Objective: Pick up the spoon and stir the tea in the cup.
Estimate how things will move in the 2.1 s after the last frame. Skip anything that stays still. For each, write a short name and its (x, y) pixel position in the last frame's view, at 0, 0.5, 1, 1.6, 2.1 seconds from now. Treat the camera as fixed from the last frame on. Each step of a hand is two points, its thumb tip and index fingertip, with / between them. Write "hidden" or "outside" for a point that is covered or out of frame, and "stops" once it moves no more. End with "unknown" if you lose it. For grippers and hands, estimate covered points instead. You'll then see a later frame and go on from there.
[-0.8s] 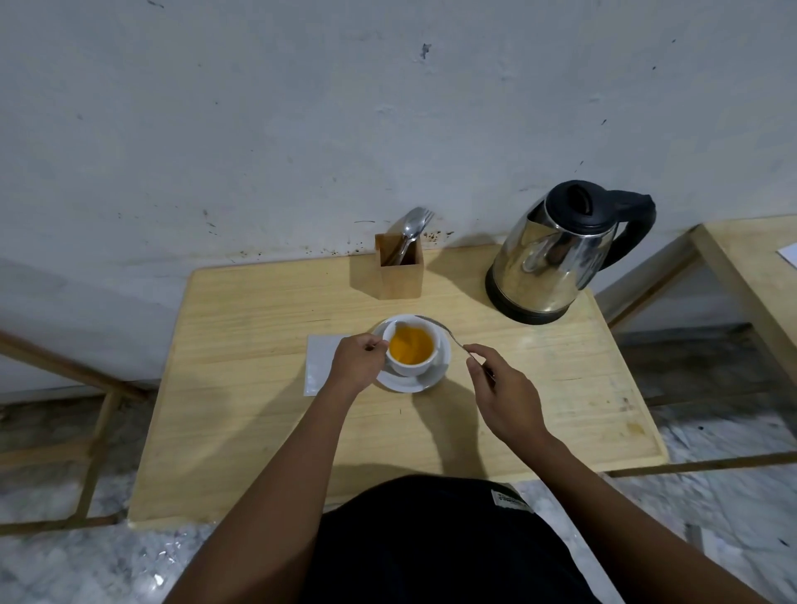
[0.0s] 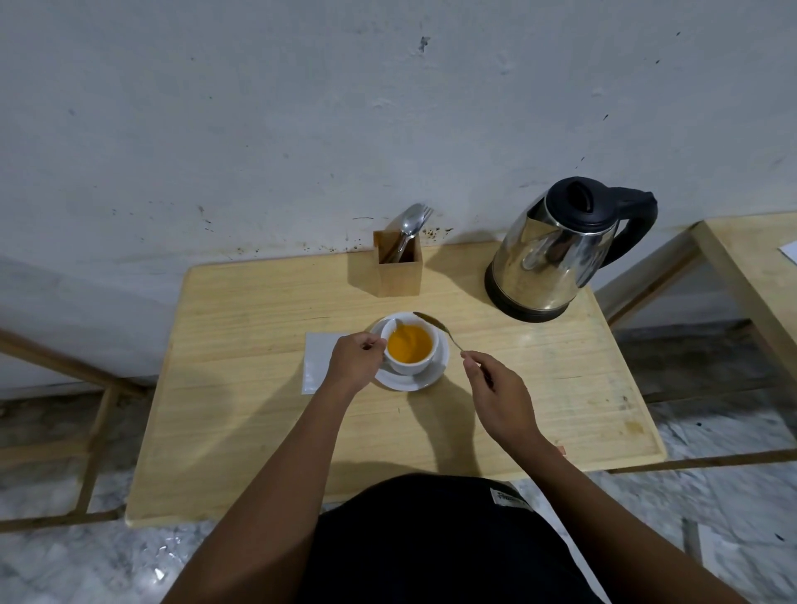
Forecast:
metal spoon: (453, 341) (475, 344) (465, 347) stops
right hand: (470, 360)/(460, 352) (487, 356)/(477, 361) (478, 357)/(477, 367) stops

